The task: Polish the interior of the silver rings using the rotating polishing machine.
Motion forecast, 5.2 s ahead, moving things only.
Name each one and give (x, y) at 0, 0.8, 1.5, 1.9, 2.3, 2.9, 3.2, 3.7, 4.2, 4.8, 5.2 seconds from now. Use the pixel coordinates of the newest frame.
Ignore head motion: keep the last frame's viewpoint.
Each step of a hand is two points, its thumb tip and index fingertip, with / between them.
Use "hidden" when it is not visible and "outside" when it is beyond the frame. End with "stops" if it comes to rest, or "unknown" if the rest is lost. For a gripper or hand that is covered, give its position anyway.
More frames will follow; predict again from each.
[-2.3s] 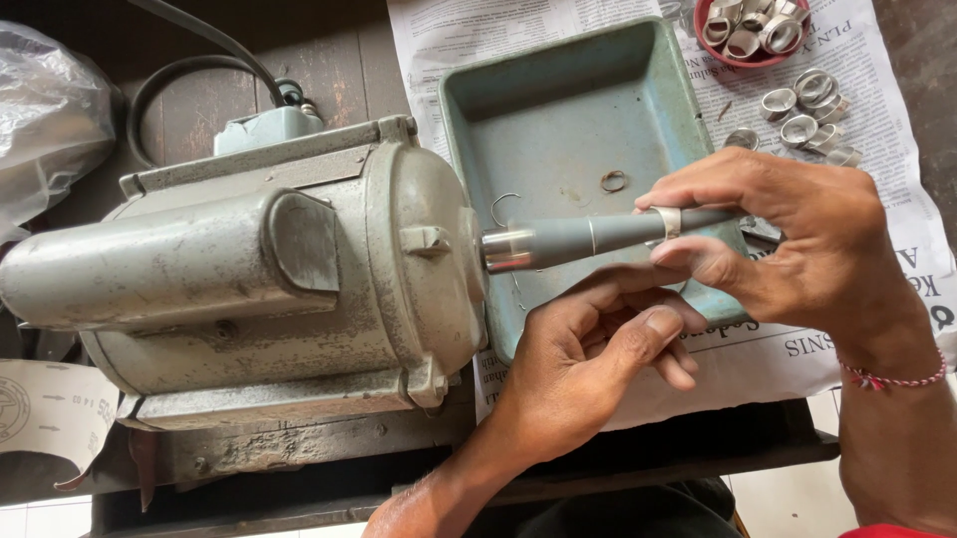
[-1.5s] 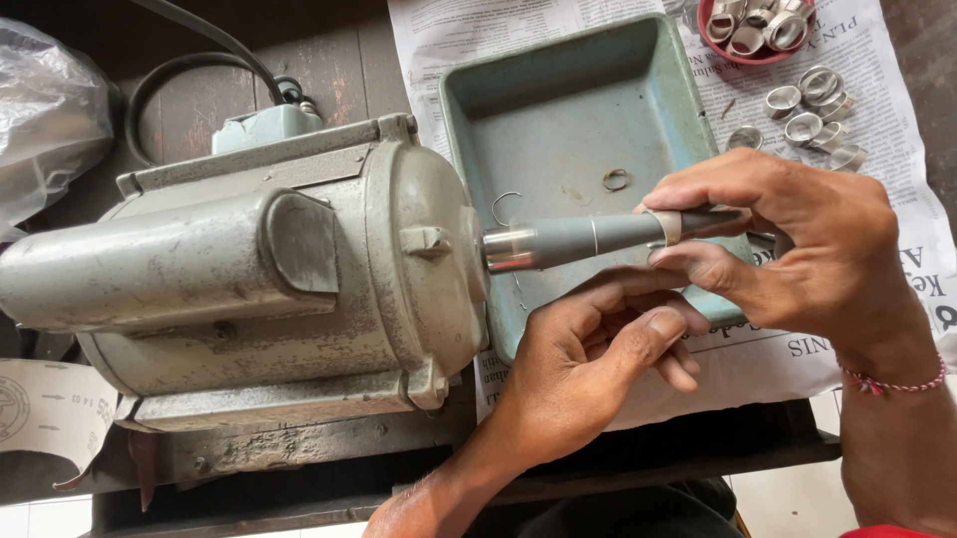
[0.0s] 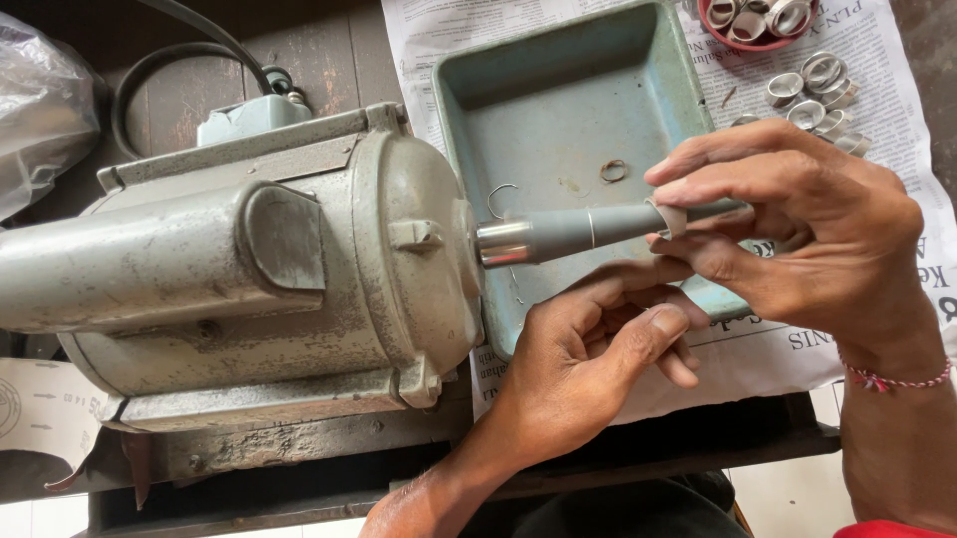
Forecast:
wide silver ring: (670, 218) (659, 220) (658, 218) (659, 217) (660, 221) (679, 206) (754, 193) (821, 168) (794, 188) (726, 209) (697, 224)
right hand: (658, 233)/(675, 194) (656, 240)/(657, 190) (649, 240)/(648, 195) (647, 240)/(659, 193) (650, 240)/(659, 196) (673, 224)/(678, 185) (743, 218)/(770, 159) (815, 189)/(863, 136) (764, 229)/(805, 158) (716, 226)/(742, 178) (684, 238)/(713, 193)

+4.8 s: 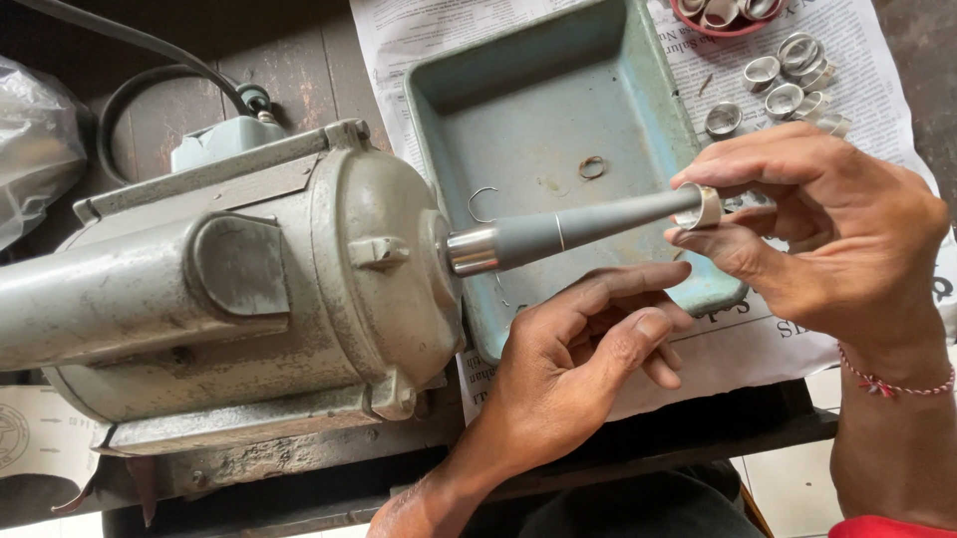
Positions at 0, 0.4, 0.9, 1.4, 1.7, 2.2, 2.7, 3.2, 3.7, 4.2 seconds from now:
wide silver ring: (697, 206) (666, 224) (651, 222) (643, 220) (643, 224) (641, 224) (637, 225) (631, 219) stops
left hand: (660, 313)/(686, 276) (663, 317)/(683, 284) (665, 322)/(686, 295) (666, 322)/(687, 292) (668, 323)/(694, 316) (670, 324)/(692, 315) (667, 325)/(690, 306) (669, 326)/(694, 316) (671, 330)/(697, 325) (678, 337)/(697, 313)
right hand: (689, 223)/(711, 174) (654, 239)/(679, 192) (640, 235)/(662, 192) (639, 239)/(663, 179) (645, 256)/(674, 175) (637, 254)/(663, 182) (632, 249)/(644, 191) (627, 240)/(637, 187) (627, 241)/(627, 195) (630, 230)/(628, 206)

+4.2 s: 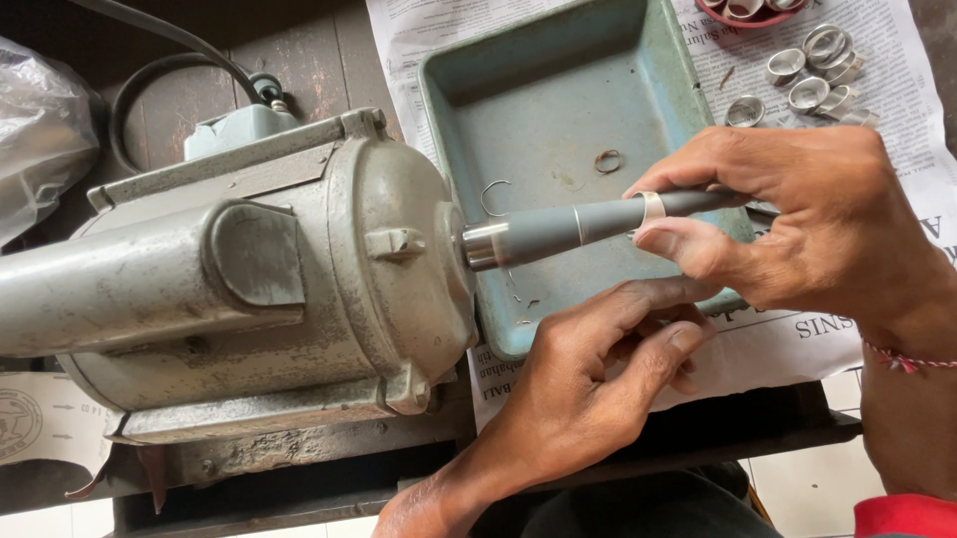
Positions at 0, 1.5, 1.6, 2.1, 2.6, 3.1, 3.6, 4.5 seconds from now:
wide silver ring: (649, 209) (656, 216) (656, 216) (657, 215) (648, 214) (656, 223) (674, 220) (661, 214)
left hand: (695, 332)/(714, 307) (702, 348)/(725, 310) (702, 349)/(724, 312) (702, 348)/(730, 315) (706, 352)/(733, 317) (707, 355)/(737, 319) stops
right hand: (647, 222)/(645, 198) (645, 228)/(668, 186) (649, 223)/(671, 185) (651, 216)/(677, 189) (645, 218)/(675, 195) (642, 227)/(675, 194) (661, 215)/(688, 185) (652, 214)/(686, 190)

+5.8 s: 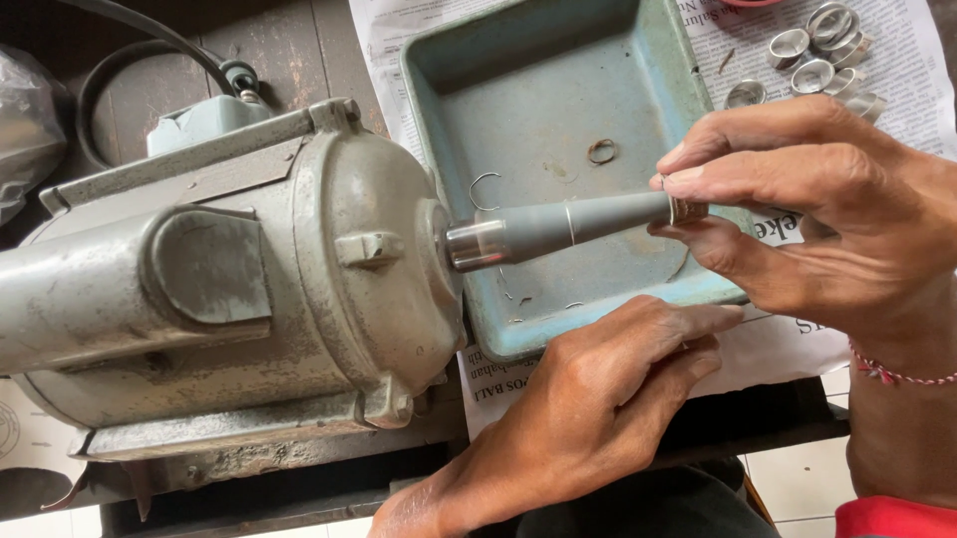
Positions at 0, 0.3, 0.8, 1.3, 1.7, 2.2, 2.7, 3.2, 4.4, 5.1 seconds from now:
wide silver ring: (683, 203) (744, 195) (765, 175) (847, 173) (788, 188) (767, 210) (750, 230) (766, 179) (685, 197) (678, 201)
left hand: (710, 359)/(742, 317) (711, 359)/(741, 312) (712, 357)/(741, 314) (708, 357)/(742, 314) (700, 337)/(736, 307) (713, 336)/(714, 233) (710, 344)/(714, 235) (678, 308)/(692, 229) (646, 313)/(679, 227) (646, 320)/(674, 224)
right hand: (663, 223)/(693, 179) (696, 205)/(759, 161) (726, 188)/(793, 142) (837, 215)/(855, 140) (792, 240)/(796, 155) (750, 248)/(782, 179) (733, 259)/(789, 193) (741, 212)/(773, 145) (678, 220)/(681, 168) (669, 224)/(677, 168)

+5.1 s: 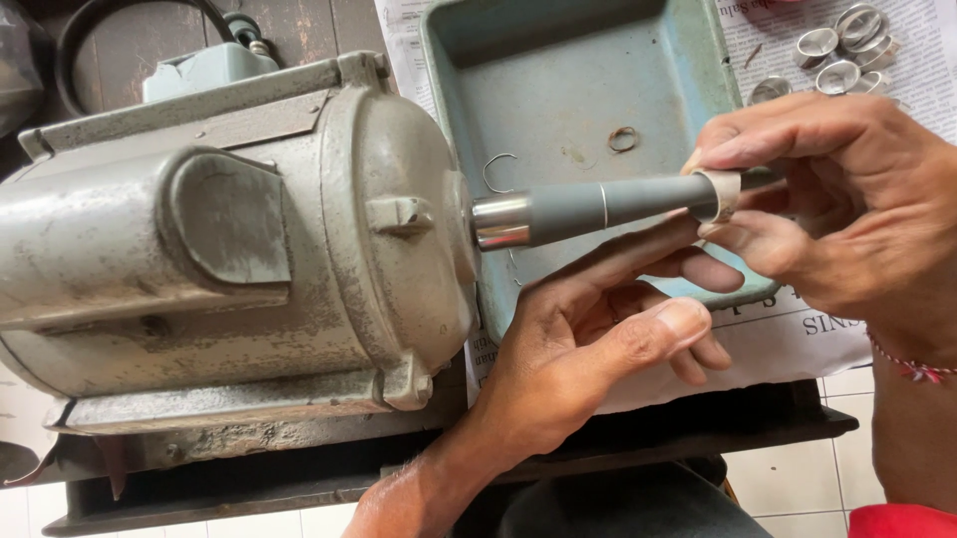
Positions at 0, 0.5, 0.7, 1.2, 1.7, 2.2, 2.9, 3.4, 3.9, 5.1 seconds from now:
wide silver ring: (716, 196) (713, 200) (706, 200) (701, 203) (692, 219) (690, 225) (689, 228) (685, 229) (695, 232) (696, 230)
left hand: (687, 316)/(714, 219) (689, 319)/(715, 230) (688, 318)/(717, 233) (686, 316)/(702, 222) (691, 328)/(713, 247) (698, 331)/(717, 256) (704, 337)/(723, 269) (702, 338)/(725, 275) (706, 355)/(732, 273) (713, 364)/(740, 275)
right hand: (704, 219)/(720, 161) (698, 226)/(709, 204) (703, 221)/(706, 163) (700, 215)/(716, 160) (694, 248)/(703, 185) (700, 249)/(704, 189) (698, 250)/(697, 199) (694, 247)/(688, 199) (697, 258)/(700, 195) (693, 252)/(704, 187)

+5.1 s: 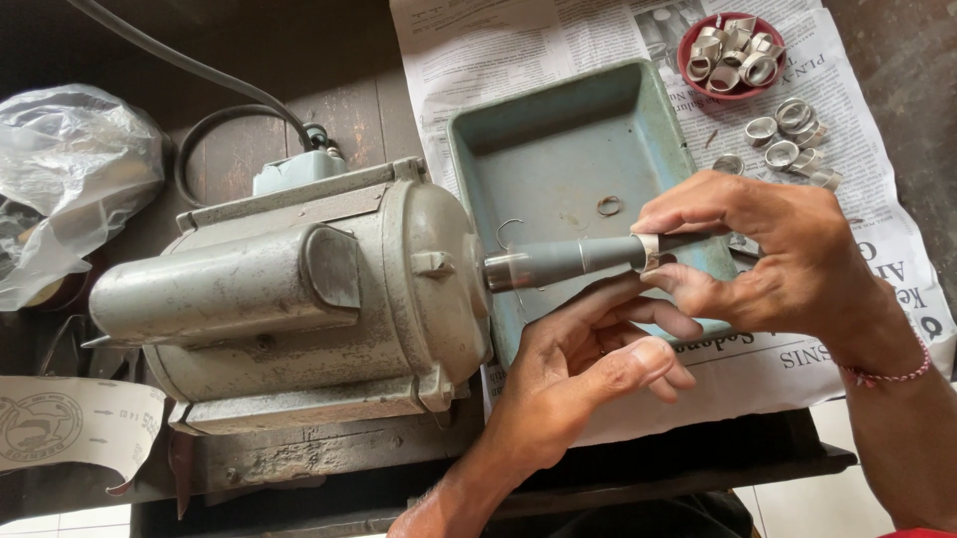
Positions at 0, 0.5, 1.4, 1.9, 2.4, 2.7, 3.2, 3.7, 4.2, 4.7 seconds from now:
wide silver ring: (648, 253) (646, 250) (650, 253) (666, 237) (726, 195) (737, 185) (746, 198) (746, 198) (743, 196) (737, 207)
left hand: (657, 352)/(683, 286) (657, 357)/(686, 286) (655, 353)/(683, 287) (652, 344)/(670, 265) (665, 337)/(694, 302) (671, 342)/(698, 310) (675, 343)/(705, 319) (680, 347)/(712, 322) (684, 348)/(714, 323) (686, 352)/(720, 326)
right hand: (648, 271)/(649, 219) (652, 262)/(655, 221) (651, 265)/(653, 221) (664, 254)/(681, 206) (711, 217)/(767, 183) (722, 204)/(765, 164) (770, 210)/(753, 170) (778, 181)/(757, 181) (755, 194)/(756, 178) (722, 246)/(743, 198)

